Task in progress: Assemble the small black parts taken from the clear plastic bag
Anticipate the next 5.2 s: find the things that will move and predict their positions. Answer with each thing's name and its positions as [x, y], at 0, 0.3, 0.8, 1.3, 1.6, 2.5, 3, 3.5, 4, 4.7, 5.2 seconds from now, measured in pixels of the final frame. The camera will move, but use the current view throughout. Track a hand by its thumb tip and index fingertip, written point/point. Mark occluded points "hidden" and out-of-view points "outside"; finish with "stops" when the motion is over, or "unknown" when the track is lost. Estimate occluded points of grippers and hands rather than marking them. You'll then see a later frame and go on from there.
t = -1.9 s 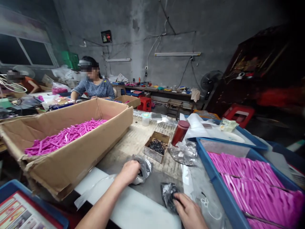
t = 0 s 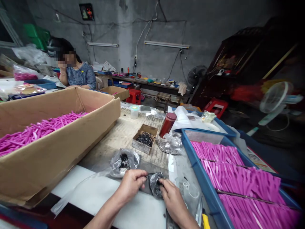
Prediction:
small black part: [146, 176] [153, 182] [159, 183] [162, 185] [162, 185] [163, 186] [163, 187] [162, 187] [162, 188] [154, 174] [137, 140]
left hand: [146, 179]/[149, 180] [151, 184]/[154, 186] [161, 186]/[161, 189] [164, 186]/[161, 188] [163, 186]/[160, 188] [164, 187]/[161, 188] [165, 188]/[161, 189] [164, 189]/[162, 191] [163, 189]/[165, 195] [155, 173]/[154, 177] [138, 143]/[140, 140]
right hand: [163, 186]/[156, 181] [163, 184]/[160, 185] [165, 183]/[165, 189] [166, 186]/[162, 186] [165, 187]/[160, 186] [165, 187]/[161, 189] [165, 187]/[161, 190] [165, 188]/[161, 191] [165, 188]/[163, 196] [165, 186]/[160, 183] [168, 189]/[163, 186]

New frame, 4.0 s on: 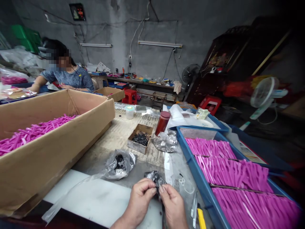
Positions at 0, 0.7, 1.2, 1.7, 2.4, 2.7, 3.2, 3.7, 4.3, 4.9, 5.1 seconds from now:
small black part: [157, 186] [148, 173] [132, 141] hidden hidden hidden hidden hidden hidden hidden hidden
small black part: hidden hidden hidden hidden hidden [124, 166] [136, 172] [145, 178] [153, 183] [154, 185] [154, 185]
left hand: [157, 188]/[159, 194] [149, 173]/[149, 177] [132, 143]/[134, 140] [120, 166]/[123, 168] [119, 165]/[121, 169] [122, 166]/[124, 171] [136, 173]/[135, 175] [146, 179]/[145, 180] [154, 183]/[154, 184] [155, 184]/[151, 187] [156, 184]/[153, 188]
right hand: [159, 186]/[158, 194] [159, 184]/[155, 182] [162, 187]/[159, 184] [159, 188]/[157, 187] [158, 185]/[154, 188] [156, 185]/[152, 189] [159, 186]/[153, 188] [158, 186]/[154, 187] [159, 188]/[154, 189] [157, 189]/[155, 185] [158, 190]/[155, 186]

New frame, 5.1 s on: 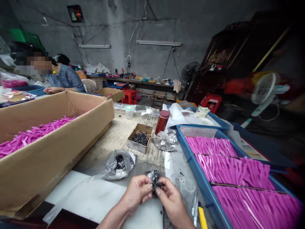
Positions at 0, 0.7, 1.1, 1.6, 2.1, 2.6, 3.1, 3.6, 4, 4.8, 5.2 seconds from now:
small black part: [154, 184] [154, 186] [154, 186] [154, 186] [144, 168] [138, 134] hidden hidden hidden hidden hidden
left hand: [155, 184]/[152, 187] [155, 185]/[152, 190] [155, 187]/[153, 192] [154, 189]/[152, 193] [145, 168]/[144, 172] [137, 137]/[140, 136] [119, 166]/[122, 169] [120, 165]/[123, 167] [122, 166]/[124, 167] [122, 165]/[124, 167] [120, 164]/[123, 167]

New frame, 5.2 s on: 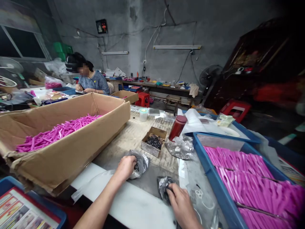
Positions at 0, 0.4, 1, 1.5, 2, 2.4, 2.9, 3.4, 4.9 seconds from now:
small black part: hidden [134, 161] [136, 160] [154, 170] [163, 182] [169, 187] [169, 189] [169, 190] [168, 193]
left hand: [134, 163]/[136, 166] [133, 162]/[136, 165] [135, 164]/[140, 160] [155, 172]/[154, 172] [162, 184]/[165, 187] [168, 191]/[172, 194] [168, 191]/[171, 186] [167, 193]/[171, 187] [169, 198]/[169, 197]
right hand: [169, 189]/[166, 191] [171, 190]/[168, 192] [172, 190]/[170, 191] [173, 187]/[173, 191] [175, 188]/[174, 193] [174, 189]/[173, 191] [172, 193]/[169, 188] [170, 194]/[169, 191] [169, 197]/[170, 195]

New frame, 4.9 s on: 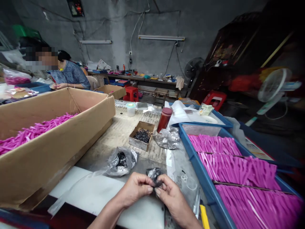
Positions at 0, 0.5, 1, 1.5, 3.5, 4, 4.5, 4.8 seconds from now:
small black part: hidden hidden hidden hidden hidden hidden [138, 164] [151, 181]
left hand: [155, 190]/[156, 189] [157, 192]/[155, 193] [156, 189]/[153, 188] [155, 187]/[153, 187] [122, 170]/[124, 167] [122, 165]/[126, 166] [140, 169]/[139, 164] [152, 181]/[149, 174]
right hand: [156, 189]/[157, 187] [155, 189]/[158, 187] [156, 182]/[156, 181] [154, 184]/[156, 179] unknown

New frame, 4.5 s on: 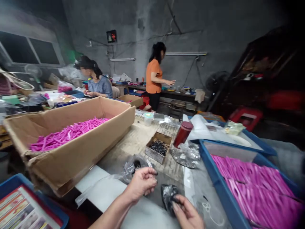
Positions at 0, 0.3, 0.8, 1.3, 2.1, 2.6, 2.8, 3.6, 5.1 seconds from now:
small black part: [156, 174] [170, 196] [173, 198] [175, 197] [165, 188] [166, 192] [165, 192] [166, 194] [171, 196]
left hand: [158, 180]/[156, 175] [172, 195]/[167, 187] [175, 192]/[169, 201] [178, 200]/[176, 204] [164, 191]/[163, 194] [168, 195]/[165, 198] [167, 194]/[165, 198] [167, 196]/[166, 199] [174, 195]/[171, 198]

